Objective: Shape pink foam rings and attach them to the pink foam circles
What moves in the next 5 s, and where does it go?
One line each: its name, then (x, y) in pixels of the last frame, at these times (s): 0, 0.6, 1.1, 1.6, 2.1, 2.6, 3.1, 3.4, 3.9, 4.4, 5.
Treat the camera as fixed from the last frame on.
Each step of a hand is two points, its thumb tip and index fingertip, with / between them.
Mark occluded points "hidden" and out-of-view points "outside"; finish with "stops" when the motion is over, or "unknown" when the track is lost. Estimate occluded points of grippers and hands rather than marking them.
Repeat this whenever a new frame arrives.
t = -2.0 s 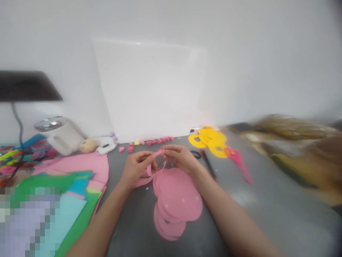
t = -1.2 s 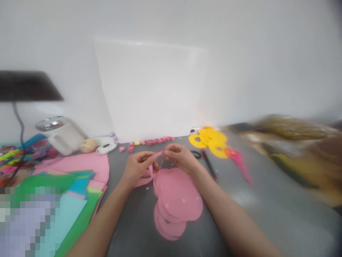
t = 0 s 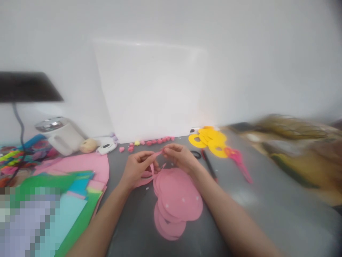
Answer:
left hand: (157, 155)/(158, 158) (157, 155)/(157, 158) (157, 155)/(159, 158) (156, 156)/(159, 159) (157, 157)/(158, 157) (156, 155)/(157, 153) (157, 157)/(156, 152) (155, 155)/(157, 151) (157, 156)/(159, 157) stops

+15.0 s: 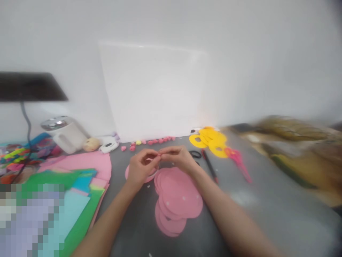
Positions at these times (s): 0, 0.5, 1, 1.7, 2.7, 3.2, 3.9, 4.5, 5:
pink foam spiral strip: (160, 155) (159, 153) (160, 154) (160, 153) (157, 154) (158, 154) (159, 153) (159, 153) (153, 152)
left hand: (161, 158)/(159, 157) (160, 155)/(157, 153) (159, 154)/(159, 153) (158, 155)/(159, 153) (159, 155)/(157, 153) (161, 157)/(157, 150) (161, 157)/(159, 148) (159, 156)/(159, 152) (153, 151)/(153, 147)
right hand: (162, 158)/(160, 153) (161, 156)/(159, 153) (162, 154)/(160, 154) (161, 155)/(160, 154) (161, 157)/(159, 159) (160, 155)/(161, 157) (162, 155)/(161, 157) (161, 157)/(160, 159) (168, 151)/(163, 150)

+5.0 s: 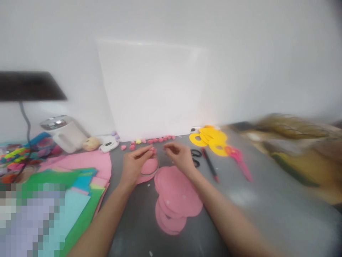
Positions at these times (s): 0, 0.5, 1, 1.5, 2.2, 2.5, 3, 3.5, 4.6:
black-handled scissors: (195, 156) (190, 155) (186, 154) (185, 140) (185, 134) (174, 146) (164, 149) (166, 149) (173, 160)
thin white tape roll: (150, 166) (150, 166) (152, 164) (155, 163) (151, 150) (149, 147) (151, 148) (152, 148) (150, 150)
left hand: (153, 150)/(153, 146) (157, 158)/(162, 156) (155, 159)/(161, 157) (148, 157)/(153, 155) (142, 149)/(141, 146) (140, 149)/(140, 147) (144, 149)/(143, 148) (146, 150)/(144, 148) (145, 152)/(144, 149)
right hand: (168, 150)/(163, 149) (183, 151)/(176, 148) (190, 160)/(185, 152) (184, 143)/(182, 143) (188, 135)/(183, 131) (168, 154)/(169, 136) (171, 156)/(159, 145) (175, 154)/(159, 145) (184, 168)/(166, 163)

